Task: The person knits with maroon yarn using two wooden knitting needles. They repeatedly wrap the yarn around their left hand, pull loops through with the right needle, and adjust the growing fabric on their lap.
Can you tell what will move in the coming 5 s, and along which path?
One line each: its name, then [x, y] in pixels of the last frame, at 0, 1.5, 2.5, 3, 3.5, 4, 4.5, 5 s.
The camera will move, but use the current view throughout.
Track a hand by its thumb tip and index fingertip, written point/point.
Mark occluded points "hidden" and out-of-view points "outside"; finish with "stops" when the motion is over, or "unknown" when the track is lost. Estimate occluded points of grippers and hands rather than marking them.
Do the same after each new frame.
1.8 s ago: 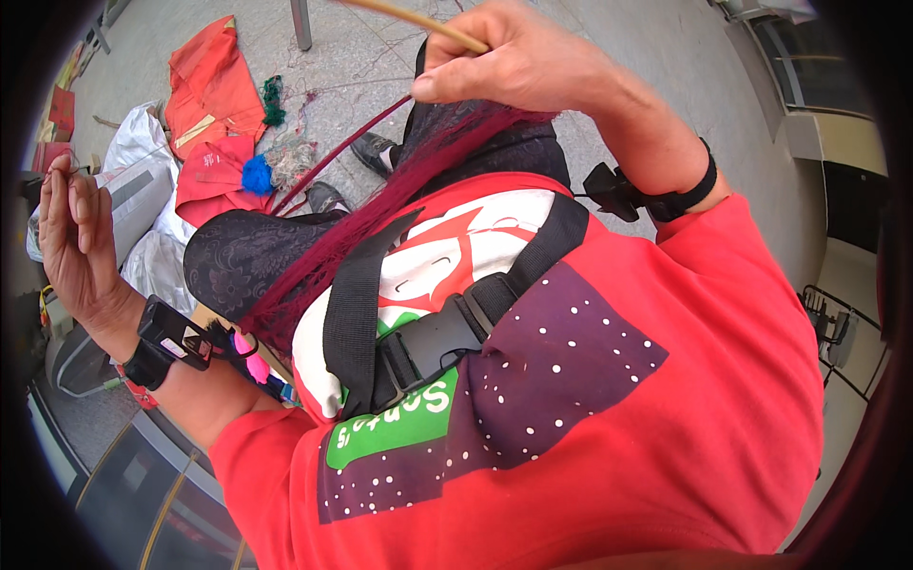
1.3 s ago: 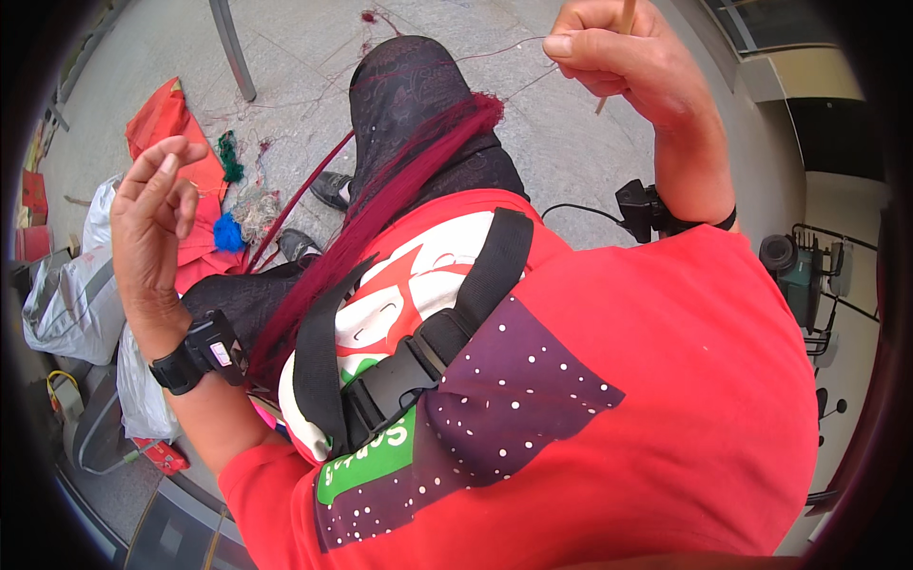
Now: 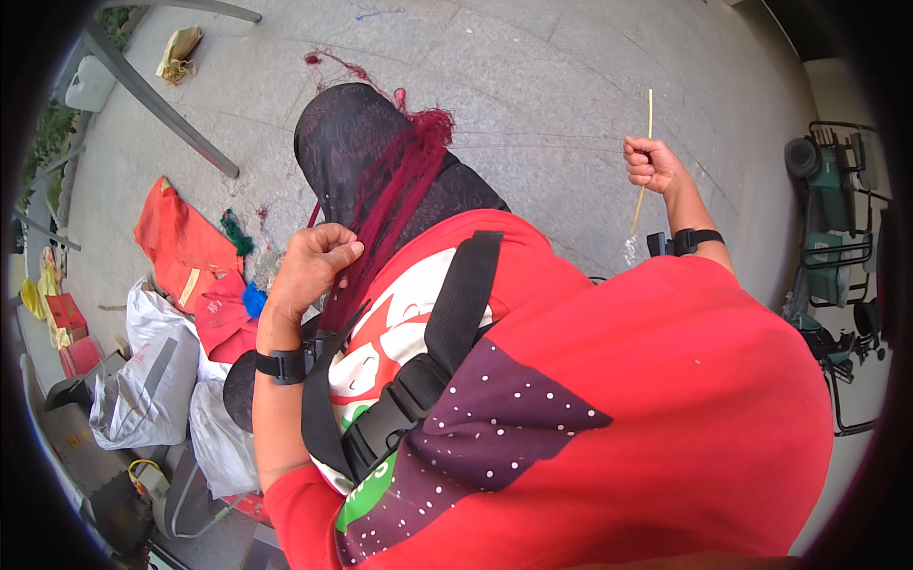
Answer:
thin wooden knitting needle: [646, 164] [441, 102] [417, 90] [464, 43] [504, 41] outside outside [480, 25]
skein of maroon yarn: [385, 214] [413, 212] [419, 211] [415, 189] [413, 164] [418, 150] [416, 158] [412, 170]
left hand: [360, 248]/[358, 256] [302, 283]/[308, 281] [266, 241]/[272, 244] [287, 138]/[292, 142] [386, 58]/[388, 65] [436, 28]/[434, 33] [414, 79]/[403, 82] [325, 23]/[331, 32]
right hand: [628, 140]/[637, 151] [429, 115]/[449, 121] [411, 114]/[422, 113] [449, 59]/[461, 66] [468, 25]/[487, 33] outside/[448, 1] outside/[440, 1] [447, 23]/[457, 34]

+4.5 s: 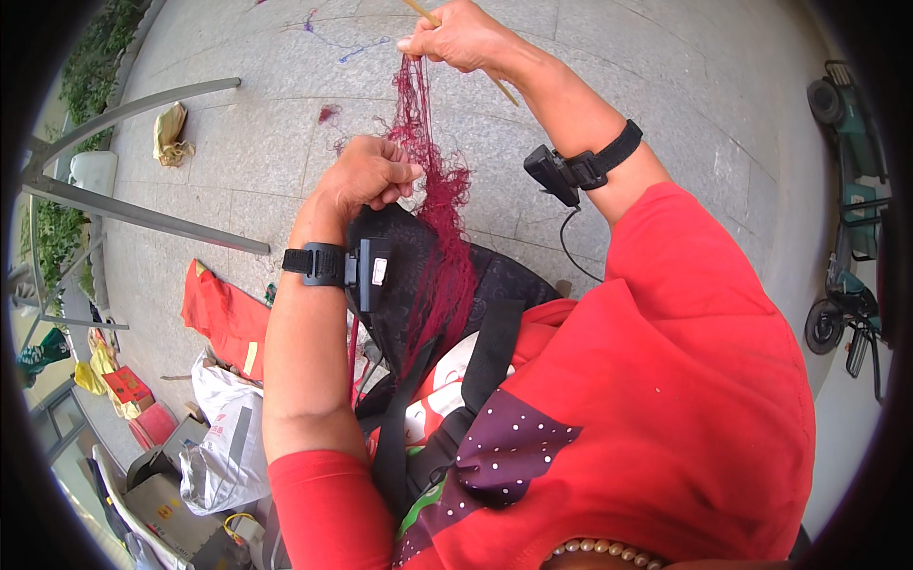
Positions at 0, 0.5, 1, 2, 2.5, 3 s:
thin wooden knitting needle: [456, 40] [479, 63] [486, 67] [508, 127] [399, 265] [468, 254]
skein of maroon yarn: [448, 271] [447, 276] [448, 276] [437, 297] [411, 337] [397, 352]
left hand: [422, 173]/[411, 176] [295, 143]/[307, 148] [261, 111]/[274, 114] [94, 216]/[103, 192] unknown
right hand: [400, 50]/[423, 57] [440, 70]/[456, 80] [472, 87]/[481, 85] [508, 140]/[517, 138] [403, 301]/[408, 289] [469, 303]/[491, 300]

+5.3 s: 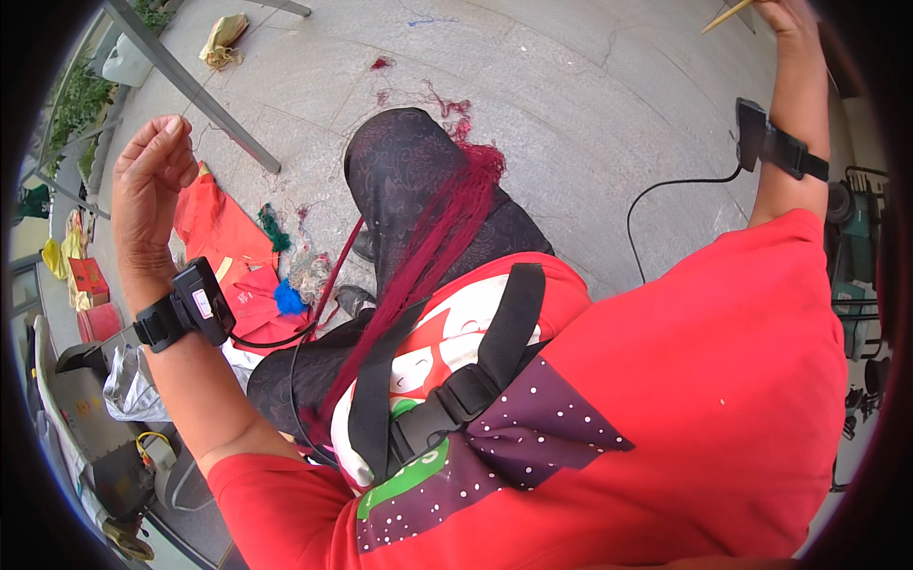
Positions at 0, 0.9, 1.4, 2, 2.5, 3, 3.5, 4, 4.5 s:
thin wooden knitting needle: [730, 13] [465, 13] [593, 43] [514, 118] [541, 115] [502, 152] [547, 126] [582, 97] [609, 91]
skein of maroon yarn: [425, 256] [434, 262] [439, 262] [447, 244] [447, 234] [452, 233] [459, 227] stops
left hand: [169, 123]/[180, 123] [166, 291]/[169, 298] [141, 331]/[145, 338] [144, 278]/[144, 278] [286, 162]/[288, 168] [439, 195]/[426, 199] [443, 195]/[430, 194] [467, 199]/[467, 206] [320, 132]/[325, 138]

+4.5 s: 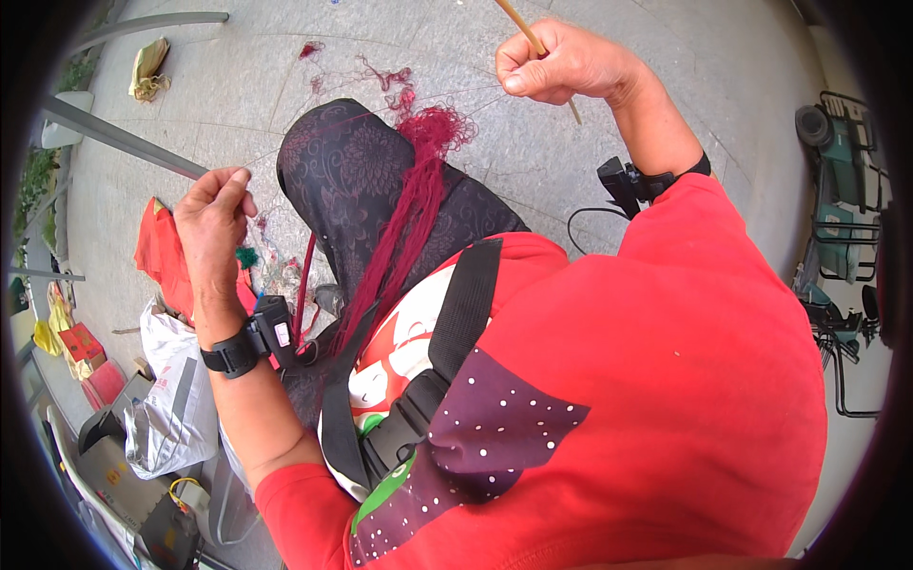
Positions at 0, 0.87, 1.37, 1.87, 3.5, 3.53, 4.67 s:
thin wooden knitting needle: [541, 50] outside outside hidden outside outside [257, 240]
skein of maroon yarn: [404, 235] [355, 361] [350, 415] [348, 422] [371, 375] [366, 378] [372, 365]
left hand: [240, 171]/[249, 175] [188, 409]/[190, 407] [344, 544]/[345, 543] [340, 527]/[346, 527] [152, 497]/[149, 488] [152, 501]/[149, 491] outside
right hand: [507, 90]/[527, 95] outside unknown

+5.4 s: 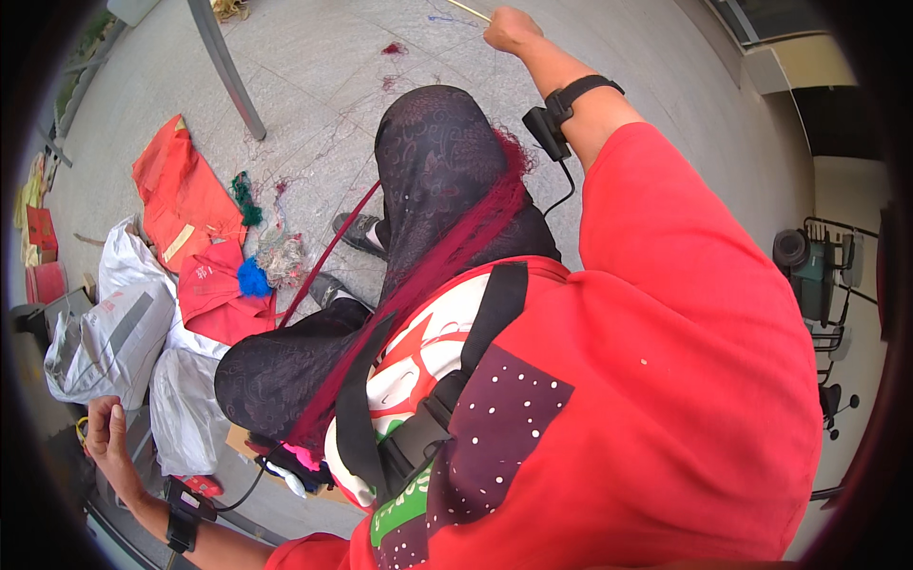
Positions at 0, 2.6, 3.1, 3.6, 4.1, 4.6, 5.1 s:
thin wooden knitting needle: [482, 17] hidden [682, 107] [709, 85] [749, 71] [759, 85] [751, 75]
skein of maroon yarn: [421, 278] [385, 258] [408, 261] [410, 265] [409, 267] [377, 265] [443, 214]
right hand: [493, 32]/[493, 27] [679, 32]/[686, 46] [648, 50]/[655, 63] [702, 21]/[703, 29] [750, 23]/[748, 27] [772, 49]/[768, 53] [771, 50]/[767, 55]

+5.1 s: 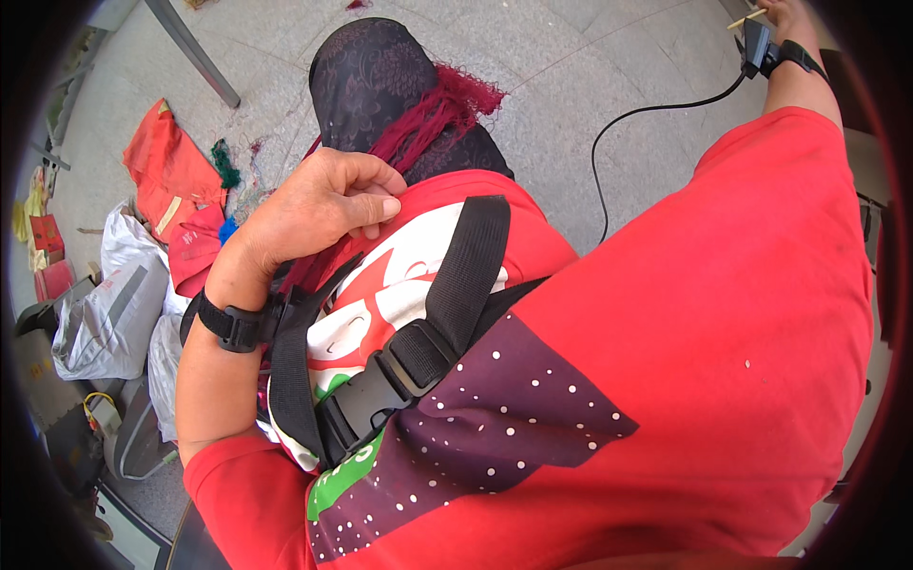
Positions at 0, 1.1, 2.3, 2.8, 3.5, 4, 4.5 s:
thin wooden knitting needle: [750, 17] hidden hidden hidden [140, 18] [129, 126] [237, 16]
skein of maroon yarn: [392, 150] [312, 259] [286, 289] [386, 193] [320, 229] [265, 268] [333, 231]
left hand: [395, 203]/[398, 204] [156, 386]/[163, 383] [240, 528]/[243, 525] [254, 499]/[248, 497] [142, 419]/[132, 414] [128, 185]/[135, 147] [148, 397]/[150, 396]

